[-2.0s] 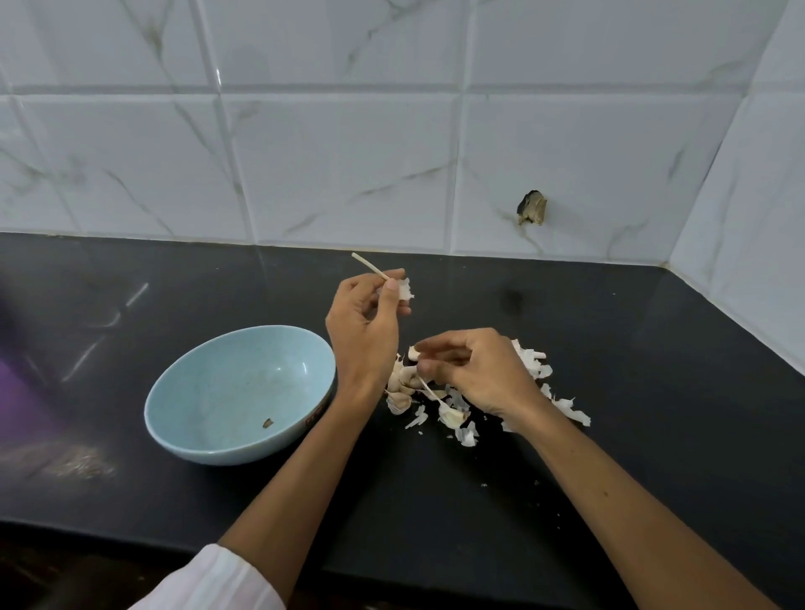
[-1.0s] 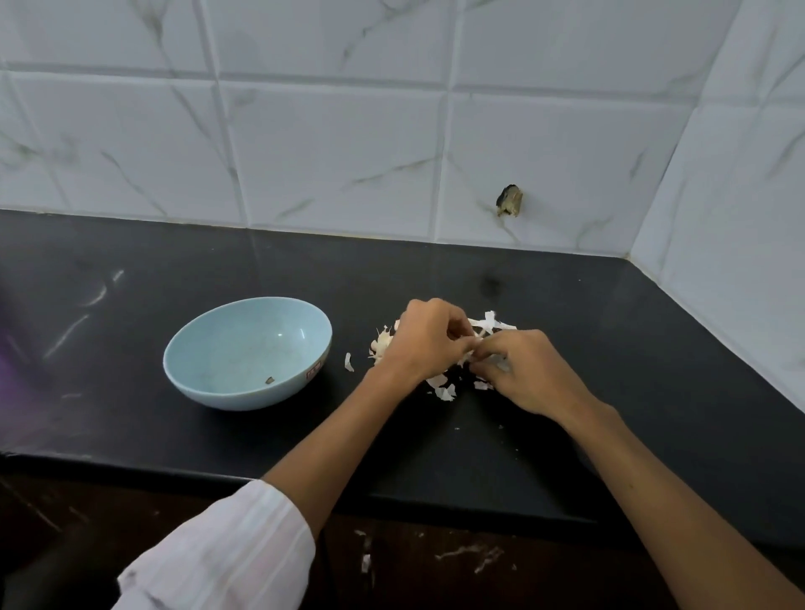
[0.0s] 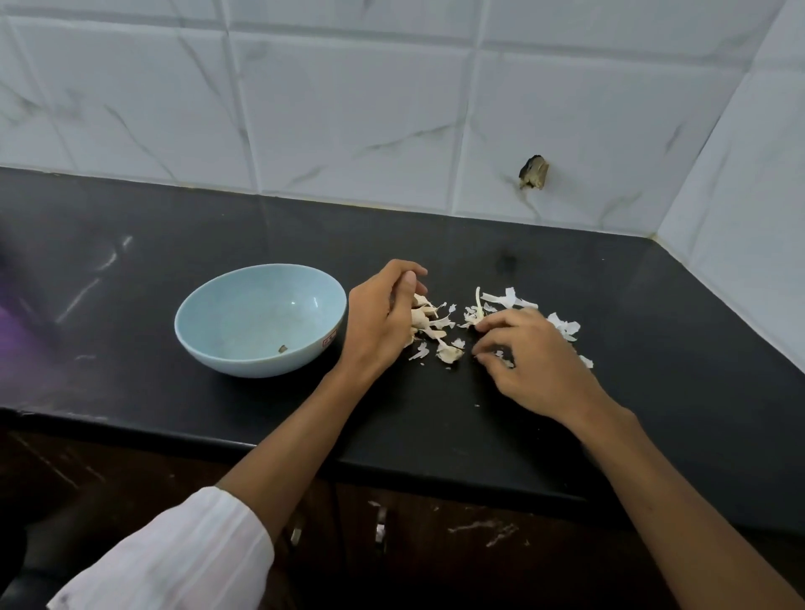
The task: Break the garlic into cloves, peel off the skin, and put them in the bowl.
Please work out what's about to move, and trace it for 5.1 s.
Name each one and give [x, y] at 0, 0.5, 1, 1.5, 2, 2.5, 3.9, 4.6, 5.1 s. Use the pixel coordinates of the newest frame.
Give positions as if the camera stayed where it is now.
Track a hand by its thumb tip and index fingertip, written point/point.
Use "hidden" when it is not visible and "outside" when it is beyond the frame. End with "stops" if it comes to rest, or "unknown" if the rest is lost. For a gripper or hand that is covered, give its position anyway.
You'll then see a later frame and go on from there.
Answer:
slender garlic clove: [449, 353] [460, 349] [442, 297] [479, 269] [535, 253] [518, 257] [446, 278] [448, 297] [488, 307]
long thin strip of garlic skin: [438, 340] [432, 343] [438, 311] [445, 276] [455, 320] [466, 369] stops
left hand: [406, 273]/[423, 276] [413, 278]/[423, 280] [434, 287]/[437, 289] [467, 268]/[470, 267] [522, 333]/[540, 324] [477, 299]/[492, 286] [443, 278]/[449, 273] [439, 282]/[443, 283] [474, 304]/[471, 304]
right hand: [479, 355]/[473, 353] [438, 348]/[447, 347] [438, 301]/[439, 291] [482, 271]/[477, 269] [540, 250]/[532, 256] [526, 254]/[521, 255] [449, 277]/[442, 283] [451, 283]/[451, 288] [495, 310]/[495, 302]

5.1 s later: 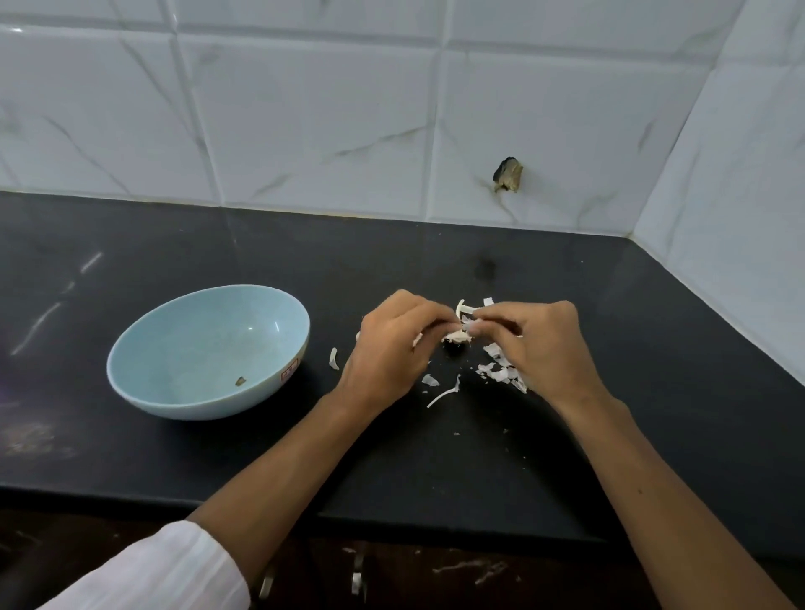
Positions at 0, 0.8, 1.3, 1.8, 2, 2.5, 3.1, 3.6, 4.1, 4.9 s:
slender garlic clove: [465, 322] [421, 298] [419, 307] [413, 305] [411, 304] [422, 314] [400, 326] hidden hidden hidden
left hand: [450, 321]/[447, 320] [423, 299]/[421, 302] [419, 315]/[416, 312] [409, 309]/[414, 312] [406, 309]/[411, 308] [396, 299]/[399, 303] [365, 328]/[381, 324] [346, 278]/[381, 282] [328, 278]/[367, 260] [332, 275]/[373, 268]
right hand: [473, 325]/[473, 316] [425, 309]/[433, 301] [419, 318]/[414, 306] [413, 313]/[407, 300] [409, 310]/[410, 296] [424, 298]/[418, 298] [402, 326]/[396, 326] [375, 333]/[383, 329] [367, 339]/[357, 334] [394, 326]/[392, 323]

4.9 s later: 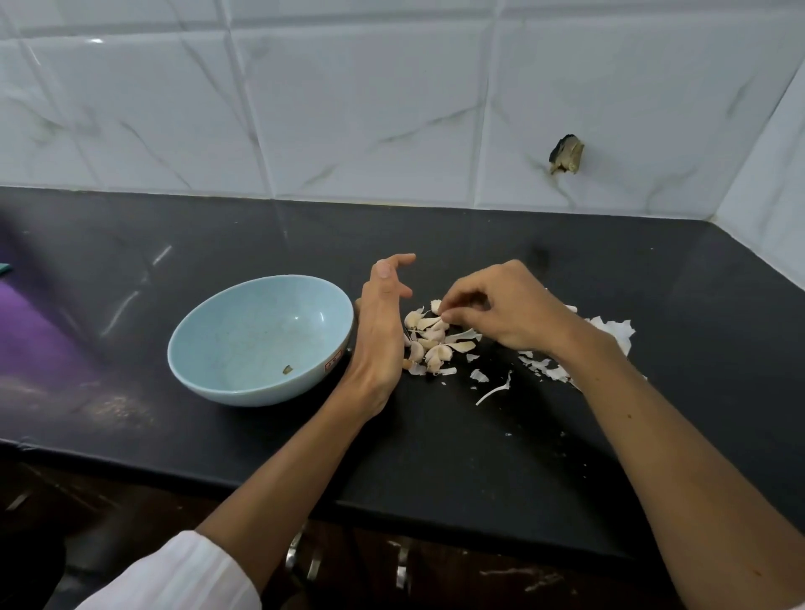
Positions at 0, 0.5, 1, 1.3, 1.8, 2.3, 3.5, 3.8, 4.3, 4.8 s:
plump garlic clove: hidden [436, 325] [454, 294] [450, 293] [449, 290] [443, 286] [448, 294] [481, 257] [482, 257] [496, 252]
left hand: [378, 264]/[420, 257] [379, 263]/[420, 255] [397, 266]/[425, 264] [435, 297]/[443, 292] [445, 293]/[448, 302] [439, 289]/[448, 293] [446, 288]/[446, 301] [463, 254]/[460, 284] [471, 240]/[468, 265] [481, 248]/[477, 229]
right hand: [441, 318]/[439, 315] [440, 324]/[442, 317] [461, 304]/[465, 286] [460, 308]/[460, 282] [453, 303]/[447, 282] [447, 283]/[450, 281] [486, 283]/[469, 282] [471, 265]/[471, 250] [483, 253]/[479, 245] [497, 260]/[498, 243]

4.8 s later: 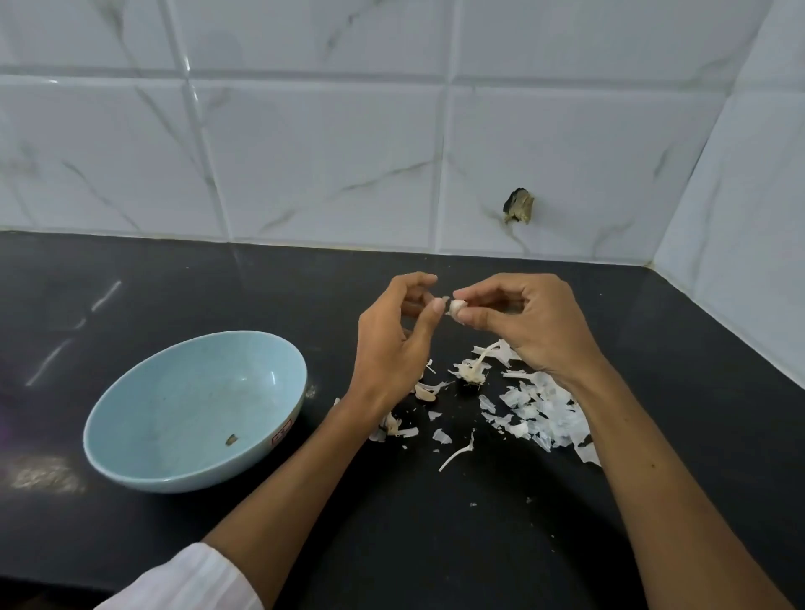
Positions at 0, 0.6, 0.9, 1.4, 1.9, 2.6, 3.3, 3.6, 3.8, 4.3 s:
plump garlic clove: [455, 307] [455, 306] [453, 313] [453, 312] [462, 291] [459, 301] [474, 289] [476, 290] [467, 304] [460, 317]
left hand: [440, 302]/[435, 283] [454, 314]/[453, 306] [451, 316]/[453, 311] [445, 308]/[449, 306] [442, 307]/[449, 303] [456, 299]/[451, 311] [472, 329]/[469, 334] [446, 359]/[487, 348] [452, 317]/[458, 319] [452, 306]/[448, 317]
right hand: [456, 316]/[457, 297] [454, 320]/[460, 300] [451, 322]/[456, 305] [451, 319]/[453, 306] [462, 305]/[463, 285] [463, 312]/[458, 298] [474, 298]/[474, 283] [480, 298]/[477, 283] [474, 309]/[467, 297] [466, 318]/[457, 310]

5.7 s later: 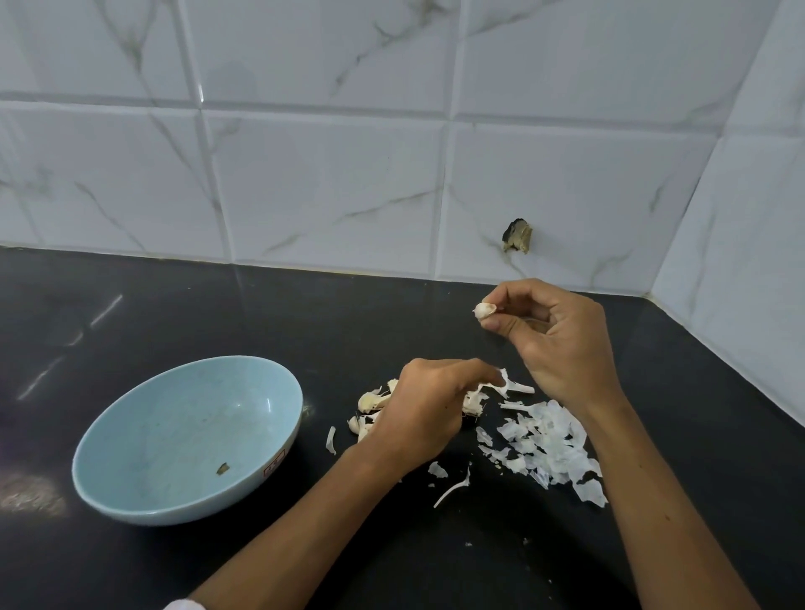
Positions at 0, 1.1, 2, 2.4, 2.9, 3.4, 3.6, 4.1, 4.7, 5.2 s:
plump garlic clove: [484, 309] [455, 325] [455, 328] [427, 314] [448, 328] [454, 337] [462, 340] hidden hidden [458, 452]
left hand: [460, 384]/[493, 374] [457, 332]/[449, 320] [452, 333]/[454, 324] [424, 321]/[431, 313] [441, 331]/[442, 319] [447, 344]/[447, 333] [443, 335]/[446, 328] [422, 369]/[422, 378] [429, 373]/[426, 380] [436, 390]/[448, 375]
right hand: [482, 319]/[487, 305] [475, 326]/[471, 305] [464, 322]/[468, 325] [451, 350]/[453, 353] [480, 316]/[473, 305] [454, 335]/[456, 326] [462, 335]/[465, 331] [522, 465]/[520, 480] [504, 499]/[493, 516] [462, 440]/[462, 447]

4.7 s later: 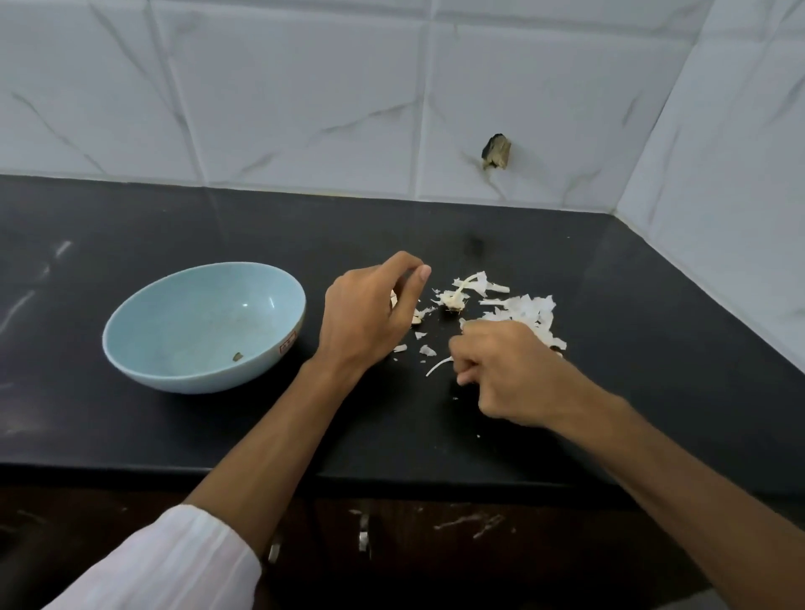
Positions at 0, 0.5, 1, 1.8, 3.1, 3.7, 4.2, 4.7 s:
plump garlic clove: hidden [446, 327] [455, 256] [454, 257] [446, 246] [435, 233] [442, 240] [455, 254]
left hand: [420, 264]/[416, 274] [427, 279]/[436, 267] [454, 254]/[459, 241] [460, 262]/[459, 258] [437, 233]/[452, 237] [426, 227]/[438, 221] [436, 233]/[448, 227] [449, 245]/[461, 241]
right hand: [483, 367]/[476, 374] [450, 317]/[450, 323] [463, 246]/[454, 258] [458, 246]/[463, 249] [485, 257]/[459, 256] [474, 254]/[473, 259] [474, 255]/[468, 243] [463, 245]/[463, 238]

